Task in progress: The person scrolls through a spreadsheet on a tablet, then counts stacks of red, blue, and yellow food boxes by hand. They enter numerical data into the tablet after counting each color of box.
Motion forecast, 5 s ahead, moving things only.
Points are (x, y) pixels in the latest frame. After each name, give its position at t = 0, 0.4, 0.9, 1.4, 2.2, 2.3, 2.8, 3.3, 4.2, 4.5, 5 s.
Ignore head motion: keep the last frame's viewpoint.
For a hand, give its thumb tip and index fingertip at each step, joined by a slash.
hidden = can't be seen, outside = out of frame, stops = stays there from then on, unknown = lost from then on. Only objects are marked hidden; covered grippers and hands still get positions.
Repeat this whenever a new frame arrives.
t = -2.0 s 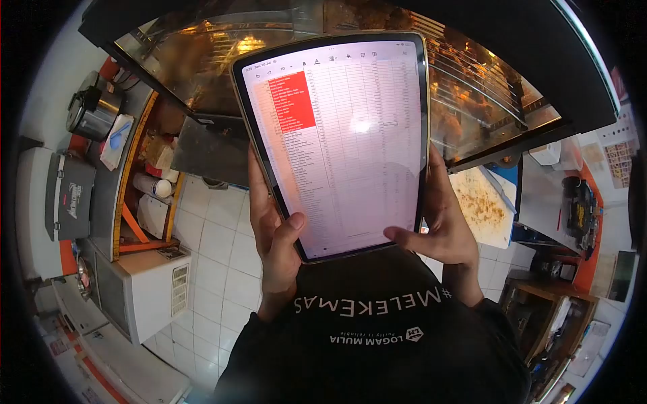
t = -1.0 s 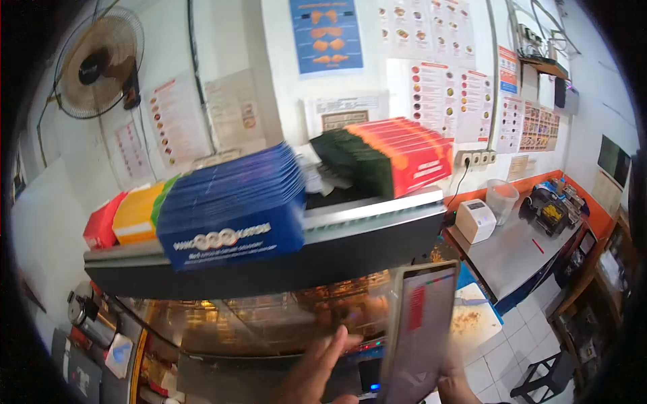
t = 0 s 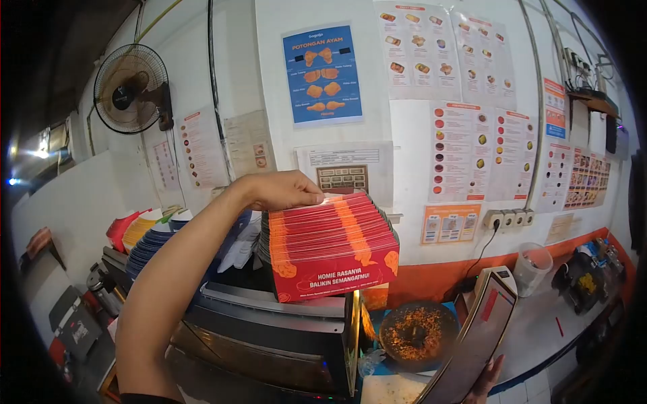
tablet in a gold-edged case: (475, 343) (469, 334) (469, 327) (467, 313) (457, 313) (456, 313) (450, 312) stops
left hand: (325, 202)/(326, 211) (324, 198)/(323, 207) (325, 203)/(329, 202) (327, 201)/(327, 208) (327, 201)/(327, 203) (323, 204)/(324, 205) (329, 206)/(331, 204) (327, 205)/(330, 204) (337, 198)/(339, 196) (333, 208)/(335, 207) (332, 207)/(337, 205)
right hand: (505, 354)/(483, 342) (496, 343)/(476, 335) (489, 343)/(474, 337) (481, 329)/(468, 324) unknown

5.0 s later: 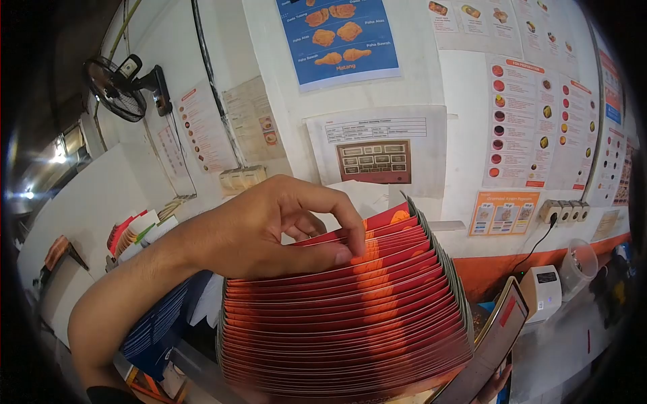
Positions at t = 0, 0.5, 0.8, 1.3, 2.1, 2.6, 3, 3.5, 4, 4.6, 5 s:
left hand: (346, 262)/(358, 254) (352, 274)/(363, 265) (353, 273)/(353, 270) (357, 282)/(385, 261) (361, 274)/(386, 266) (353, 288)/(385, 267) (358, 295)/(378, 285) (362, 306)/(377, 296) (368, 310)/(383, 302) (372, 321)/(390, 308) (364, 340)/(379, 322)

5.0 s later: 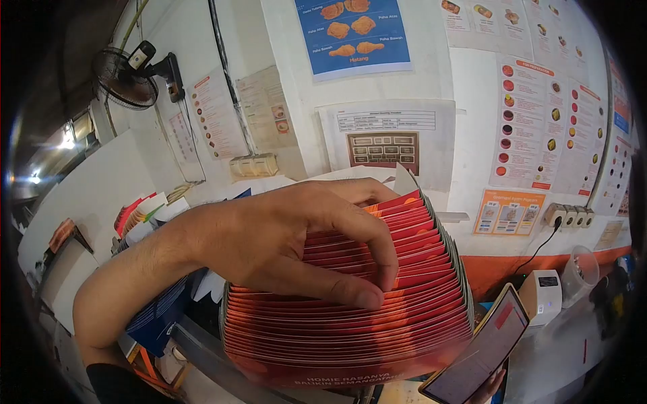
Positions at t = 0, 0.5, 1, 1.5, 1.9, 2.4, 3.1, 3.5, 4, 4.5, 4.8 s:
tablet in a gold-edged case: (482, 348) (482, 349) (481, 351) (481, 353) (484, 356) (488, 369) (490, 400) outside outside (478, 403) (474, 402)
left hand: (367, 309)/(382, 293) (369, 312)/(384, 299) (371, 310)/(387, 299) (377, 312)/(390, 291) (365, 328)/(385, 307) (374, 337)/(390, 317) (379, 359)/(391, 335) (374, 361)/(389, 340) (374, 361)/(386, 343) stops
right hand: (508, 369)/(496, 355) (508, 368)/(496, 353) (506, 370)/(493, 355) (505, 372)/(494, 355) (508, 378)/(498, 360) (510, 393)/(503, 374) outside outside outside outside outside

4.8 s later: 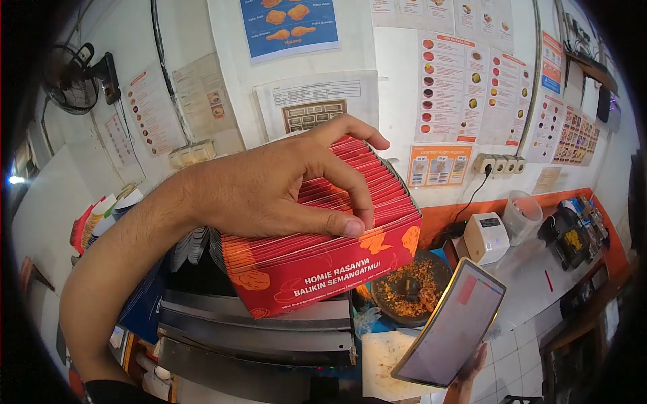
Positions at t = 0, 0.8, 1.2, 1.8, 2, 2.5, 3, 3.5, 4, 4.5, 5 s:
tablet in a gold-edged case: (453, 324) (454, 327) (465, 332) (440, 380) (422, 393) outside outside outside outside outside outside
left hand: (353, 239)/(361, 226) (355, 241)/(360, 230) (394, 280)/(416, 246) outside/(381, 381) outside/(364, 386) outside/(315, 403) outside outside outside outside outside
right hand: (486, 345)/(473, 326) (485, 351)/(475, 331) (497, 362)/(488, 336) outside/(473, 374) outside/(470, 385) outside outside outside outside outside outside

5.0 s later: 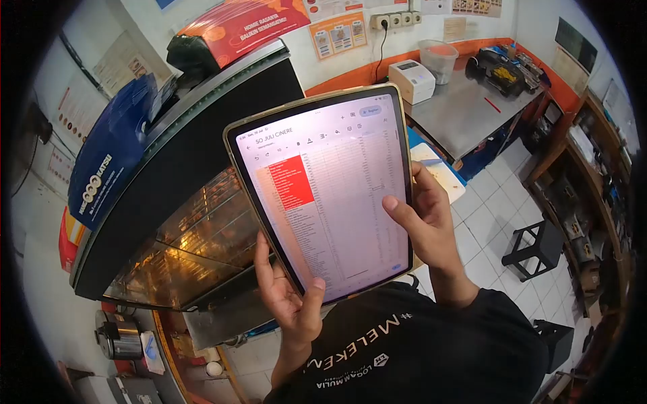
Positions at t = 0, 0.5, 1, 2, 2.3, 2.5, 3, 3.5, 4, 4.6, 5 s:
tablet in a gold-edged case: (329, 197) (344, 188) (349, 183) (286, 166) (276, 163) (304, 170) (398, 122) (416, 112) (419, 89) (414, 72) (445, 88)
left hand: (317, 280)/(259, 232) (336, 265)/(282, 222) (335, 257)/(286, 213) (259, 252)/(218, 199) (255, 246)/(216, 198) (228, 258)/(206, 201) (69, 130)/(81, 115) (96, 119)/(106, 105) (90, 130)/(99, 121) stops
right hand: (385, 202)/(387, 173) (396, 178)/(395, 166) (405, 192)/(402, 162) (348, 208)/(360, 146) (326, 199)/(347, 143) (333, 196)/(355, 148) (437, 150)/(409, 125) (443, 134)/(436, 122) (427, 92)/(411, 74) (433, 91)/(409, 62) (450, 116)/(443, 92)

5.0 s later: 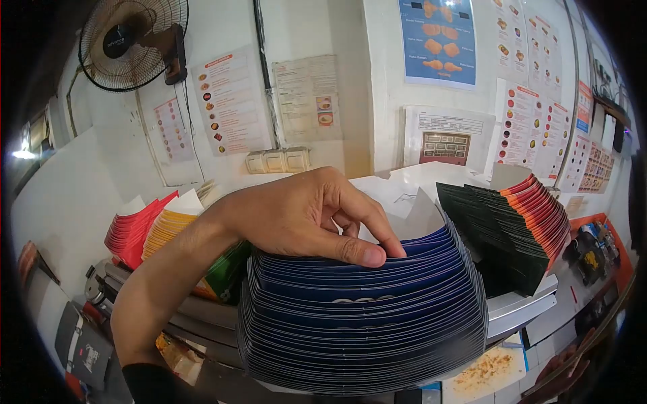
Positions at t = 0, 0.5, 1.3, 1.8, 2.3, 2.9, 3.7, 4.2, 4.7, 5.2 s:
tablet in a gold-edged case: (586, 343) (583, 346) (575, 349) stops
left hand: (373, 267)/(391, 254) (370, 263)/(391, 251) (375, 268)/(389, 262) (380, 268)/(392, 262) (377, 273)/(390, 263) (381, 284)/(393, 276) (386, 296)/(391, 279) (383, 292)/(388, 294) (379, 313)/(385, 299) (386, 310)/(392, 303)
right hand: (577, 359)/(585, 348) (573, 357)/(582, 350) (575, 359)/(580, 351) (580, 368)/(582, 358) (574, 364)/(578, 358) (566, 362)/(573, 360) (562, 357)/(572, 354) (560, 359)/(570, 354) (557, 366)/(572, 360) (557, 365)/(573, 361)

